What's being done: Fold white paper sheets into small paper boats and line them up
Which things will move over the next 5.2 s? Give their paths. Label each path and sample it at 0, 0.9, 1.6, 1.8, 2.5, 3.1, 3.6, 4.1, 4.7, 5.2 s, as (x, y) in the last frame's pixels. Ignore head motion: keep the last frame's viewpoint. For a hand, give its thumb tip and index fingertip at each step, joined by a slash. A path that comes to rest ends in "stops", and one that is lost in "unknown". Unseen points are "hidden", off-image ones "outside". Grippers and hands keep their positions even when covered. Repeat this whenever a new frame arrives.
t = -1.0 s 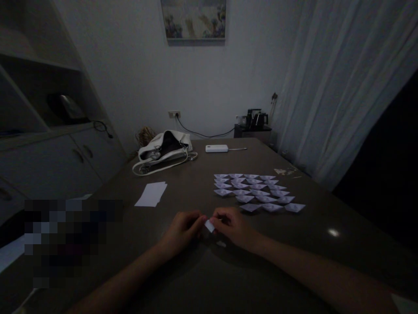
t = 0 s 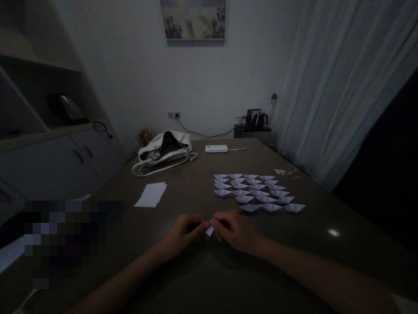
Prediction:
folded white paper boat: (210, 230) (208, 222) (208, 221) (206, 228) (204, 239) (207, 227) (212, 228) (209, 216) (207, 222) (206, 219)
left hand: (211, 223)/(204, 237) (207, 219)/(203, 232) (208, 220)/(205, 236) (207, 217)/(205, 228) (208, 225)/(200, 230) (202, 218)/(197, 225) (210, 223)/(204, 231) (207, 217)/(203, 227) (207, 219)/(204, 227) (206, 216)/(200, 226)
right hand: (210, 221)/(219, 238) (205, 232)/(207, 247) (206, 227)/(209, 247) (206, 233)/(211, 252) (208, 243)/(213, 260) (207, 223)/(216, 238) (209, 235)/(214, 242) (209, 214)/(213, 226) (206, 221)/(216, 230) (208, 218)/(214, 230)

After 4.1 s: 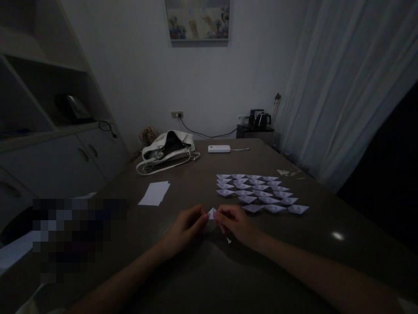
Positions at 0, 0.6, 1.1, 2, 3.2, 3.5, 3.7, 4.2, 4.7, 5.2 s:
left hand: (211, 215)/(207, 225) (211, 217)/(207, 225) (210, 214)/(204, 224) (214, 225)/(213, 217) (213, 221)/(213, 212) (214, 223)/(216, 215) (214, 221)/(215, 215) (211, 218)/(214, 215) stops
right hand: (213, 212)/(216, 225) (209, 219)/(219, 228) (212, 216)/(218, 229) (212, 217)/(218, 228) (209, 220)/(212, 222) (211, 217)/(213, 222) (211, 217)/(213, 221) (210, 219)/(214, 223) stops

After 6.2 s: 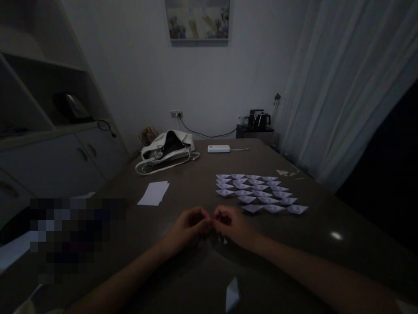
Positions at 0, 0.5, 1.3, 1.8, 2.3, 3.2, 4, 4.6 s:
folded white paper boat: (232, 294) (227, 282) (206, 222) (211, 220) (212, 225) (208, 212) (209, 215) (211, 221)
left hand: (214, 218)/(209, 223) (235, 313)/(250, 296) (216, 228)/(208, 217) (212, 217)/(210, 224) (214, 220)/(210, 227) (211, 214)/(206, 221) (213, 218)/(209, 219) (215, 219)/(211, 223)
right hand: (211, 222)/(215, 224) (211, 221)/(215, 223) (207, 221)/(209, 223) (211, 217)/(213, 221) (210, 217)/(213, 223) (211, 215)/(210, 225) (208, 225)/(209, 229) (206, 231)/(212, 239)

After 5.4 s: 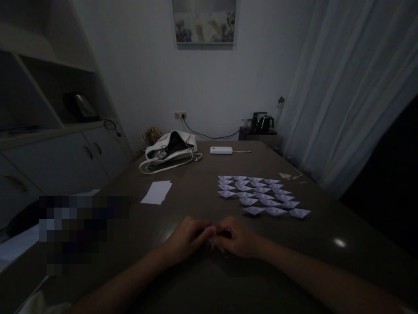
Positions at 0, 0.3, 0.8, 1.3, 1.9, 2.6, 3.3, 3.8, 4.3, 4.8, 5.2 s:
left hand: (216, 228)/(209, 244) (217, 225)/(213, 245) (213, 213)/(211, 234) (214, 216)/(211, 230) (212, 215)/(210, 228) (214, 221)/(213, 227) (214, 218)/(212, 224) (210, 213)/(208, 217) (210, 213)/(208, 217) (208, 211)/(207, 218) (210, 219)/(208, 216)
right hand: (211, 240)/(213, 250) (210, 240)/(214, 251) (211, 224)/(218, 239) (213, 219)/(217, 235) (212, 221)/(218, 237) (214, 219)/(214, 222) (216, 217)/(216, 220) (220, 212)/(219, 216) (215, 217)/(214, 221) (210, 225)/(215, 224) (212, 227)/(219, 228)

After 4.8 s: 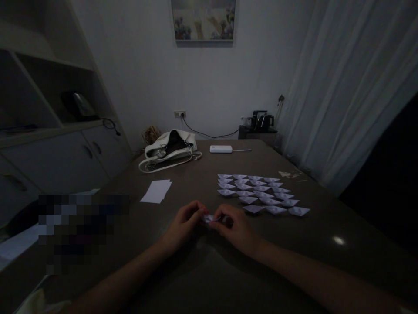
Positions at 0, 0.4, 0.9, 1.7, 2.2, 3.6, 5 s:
left hand: (207, 209)/(206, 216) (210, 217)/(208, 214) (208, 215)/(213, 219) (211, 217)/(212, 215) (215, 218)/(211, 215) (212, 215)/(207, 224) (212, 216)/(207, 227)
right hand: (210, 223)/(215, 222) (211, 225)/(218, 226) (213, 221)/(218, 224) (211, 217)/(215, 226) (213, 215)/(217, 227) (213, 212)/(215, 223) (215, 211)/(220, 223)

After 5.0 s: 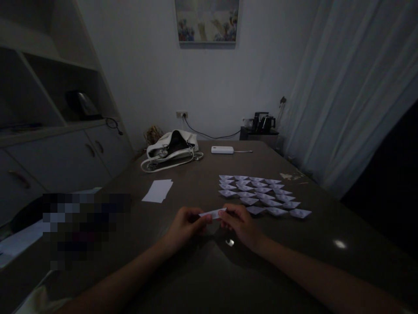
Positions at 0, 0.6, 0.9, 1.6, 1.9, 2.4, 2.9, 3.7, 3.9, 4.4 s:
left hand: (214, 217)/(209, 227) (212, 209)/(208, 227) (211, 209)/(209, 227) (215, 216)/(211, 223) (217, 217)/(212, 221) (217, 216)/(212, 221) (215, 215)/(208, 223) (215, 216)/(212, 216) stops
right hand: (217, 211)/(222, 223) (223, 205)/(221, 220) (216, 211)/(216, 223) (219, 208)/(219, 229) (219, 208)/(217, 225) (215, 214)/(216, 223) (215, 214)/(215, 223) (214, 214)/(213, 217) stops

